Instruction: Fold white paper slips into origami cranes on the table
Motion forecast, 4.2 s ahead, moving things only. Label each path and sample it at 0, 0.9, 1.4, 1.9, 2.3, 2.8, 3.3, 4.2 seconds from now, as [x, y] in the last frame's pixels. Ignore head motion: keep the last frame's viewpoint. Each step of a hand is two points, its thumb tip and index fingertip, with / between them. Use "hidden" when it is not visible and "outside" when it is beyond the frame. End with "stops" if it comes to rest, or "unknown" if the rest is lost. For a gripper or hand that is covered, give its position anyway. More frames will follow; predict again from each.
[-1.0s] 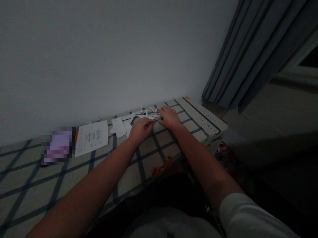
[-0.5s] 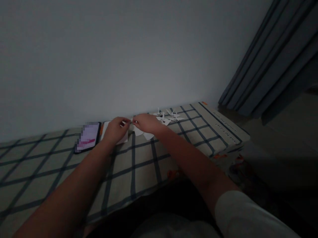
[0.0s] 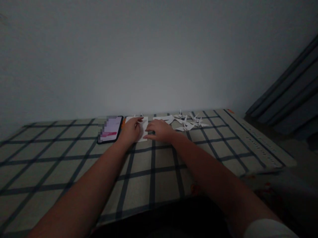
white printed paper slip: [139, 127] [141, 126] [142, 126] [140, 122] [142, 118] [140, 123] [140, 131] [138, 133]
left hand: [138, 125]/[143, 119] [132, 116]/[130, 112] [136, 117]/[134, 113] [130, 119]/[128, 112] [130, 119]/[127, 112] [132, 118]/[130, 113] [130, 116]/[128, 110] [130, 116]/[128, 110]
right hand: [144, 139]/[147, 132] [150, 131]/[152, 129] [147, 134]/[146, 135] [150, 131]/[153, 131] [154, 119]/[155, 121] [150, 122]/[152, 122] [154, 125]/[153, 125] [142, 153]/[135, 130]

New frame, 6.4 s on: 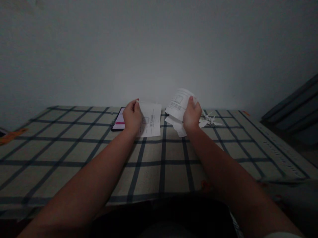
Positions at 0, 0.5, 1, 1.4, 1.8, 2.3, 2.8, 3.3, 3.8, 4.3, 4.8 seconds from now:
white printed paper slip: hidden [174, 112] [170, 109] [159, 108] [154, 108] [161, 105] [154, 108] stops
stack of white paper slips: [149, 120] [153, 124] [152, 121] [155, 128] stops
left hand: [137, 103]/[139, 100] [152, 115]/[150, 106] [161, 125]/[161, 119] [153, 111]/[154, 117] [135, 99]/[156, 100] [161, 114]/[160, 111] stops

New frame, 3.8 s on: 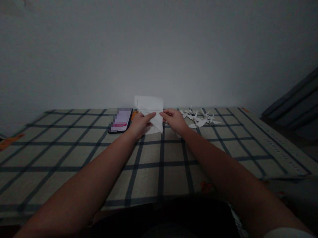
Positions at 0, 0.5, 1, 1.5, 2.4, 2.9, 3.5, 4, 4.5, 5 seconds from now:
left hand: [157, 114]/[156, 111] [157, 114]/[155, 112] [157, 114]/[156, 111] [157, 114]/[156, 112] [151, 107]/[150, 112] [144, 104]/[144, 111] [150, 106]/[150, 113] [156, 113]/[155, 113] [159, 114]/[157, 119] [157, 114]/[154, 119]

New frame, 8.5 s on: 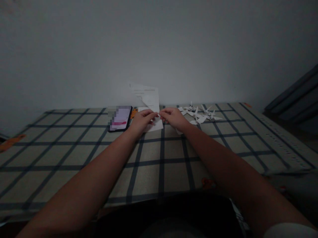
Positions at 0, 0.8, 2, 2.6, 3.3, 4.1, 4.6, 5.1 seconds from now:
white printed paper slip: [148, 99] [149, 98] [139, 103] [150, 106] [150, 106] [155, 103] [156, 100] [152, 98]
left hand: [158, 113]/[157, 118] [157, 114]/[155, 118] [152, 108]/[150, 109] [160, 115]/[158, 112] [161, 116]/[159, 112] [158, 112]/[154, 119] [158, 112]/[155, 117] [153, 109]/[152, 115]
right hand: [159, 113]/[160, 118] [158, 116]/[159, 120] [157, 124]/[157, 125] [160, 109]/[161, 114] [160, 110]/[161, 114] [163, 107]/[163, 110] [162, 108]/[163, 111] [158, 112]/[160, 117]

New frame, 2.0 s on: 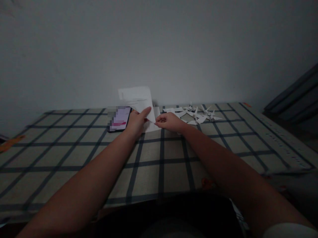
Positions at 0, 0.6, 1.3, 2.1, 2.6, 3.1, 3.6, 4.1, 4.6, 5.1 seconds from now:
white printed paper slip: [139, 103] [149, 106] [149, 107] [154, 104] [156, 100] [152, 98] [151, 98] [149, 98] [148, 103] [143, 102]
left hand: [152, 108]/[150, 109] [159, 115]/[158, 112] [160, 116]/[158, 112] [157, 113]/[153, 119] [157, 112]/[155, 117] [153, 110]/[151, 115] [157, 113]/[154, 119] stops
right hand: [156, 125]/[156, 125] [160, 110]/[160, 114] [160, 110]/[161, 115] [162, 107]/[162, 110] [162, 108]/[163, 111] [158, 113]/[160, 117] [157, 113]/[159, 118] [157, 112]/[159, 118] [158, 117]/[160, 121] [155, 118]/[159, 123]

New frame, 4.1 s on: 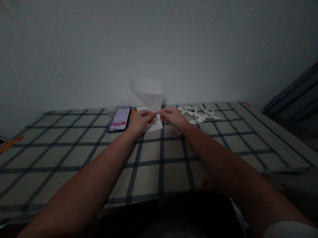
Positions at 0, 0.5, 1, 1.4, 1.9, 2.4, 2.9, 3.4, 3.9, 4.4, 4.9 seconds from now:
white printed paper slip: [149, 98] [148, 103] [143, 102] [134, 98] [139, 99] [140, 99] [153, 106] [153, 107] [154, 107] [157, 105] [152, 107]
left hand: [159, 113]/[155, 117] [157, 113]/[153, 117] [158, 113]/[154, 117] [150, 108]/[147, 114] [155, 111]/[151, 117] [156, 111]/[152, 117] [161, 115]/[156, 119] [158, 115]/[155, 118] [160, 115]/[154, 122] [160, 113]/[159, 119] [161, 114]/[160, 123]
right hand: [157, 112]/[159, 117] [158, 116]/[160, 121] [156, 118]/[160, 123] [157, 117]/[159, 121] [158, 117]/[159, 122] [162, 115]/[160, 119] [161, 109]/[162, 114] [162, 108]/[163, 113] [163, 107]/[164, 111] [168, 103]/[169, 108] [165, 105]/[165, 109]

